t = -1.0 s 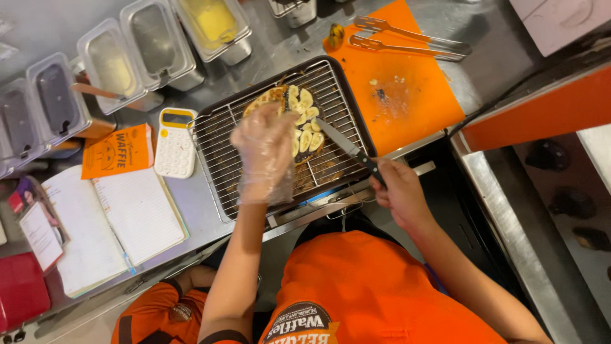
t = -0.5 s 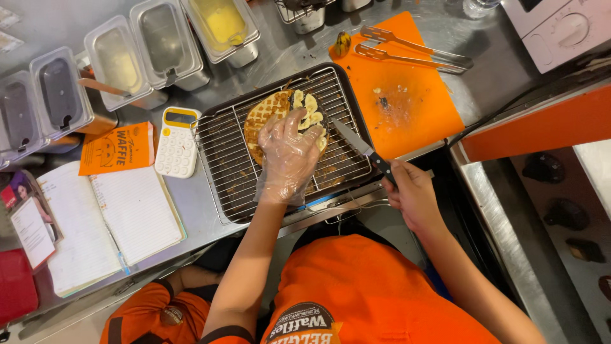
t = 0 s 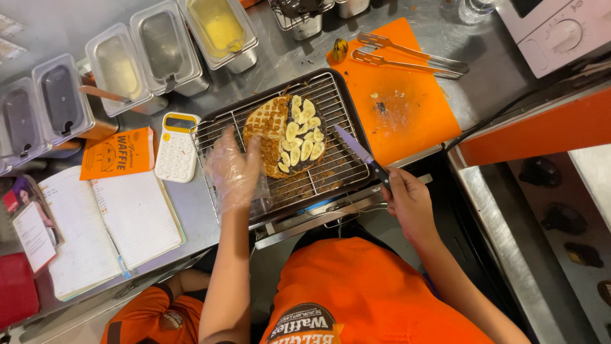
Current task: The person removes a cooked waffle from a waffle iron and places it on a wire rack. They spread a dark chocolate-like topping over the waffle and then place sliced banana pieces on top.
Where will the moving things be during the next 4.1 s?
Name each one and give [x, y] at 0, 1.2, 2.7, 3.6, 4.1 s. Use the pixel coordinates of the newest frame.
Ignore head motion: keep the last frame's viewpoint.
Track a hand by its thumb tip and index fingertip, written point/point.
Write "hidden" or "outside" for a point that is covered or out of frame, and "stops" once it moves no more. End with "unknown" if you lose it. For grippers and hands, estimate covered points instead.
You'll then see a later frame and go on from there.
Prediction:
round waffle with chocolate and banana slices: [284, 136] [308, 132] [309, 137] [288, 124] [288, 124]
black-handled knife: [368, 159] [345, 124] [365, 123] [346, 123] hidden
left hand: [257, 137]/[230, 121] [324, 146]/[306, 118] [321, 123]/[303, 94] [258, 176]/[257, 202] [283, 326]/[262, 308]
right hand: [393, 173]/[378, 170] [366, 141]/[358, 134] [377, 147]/[380, 125] [300, 206]/[304, 203] [278, 185]/[282, 183]

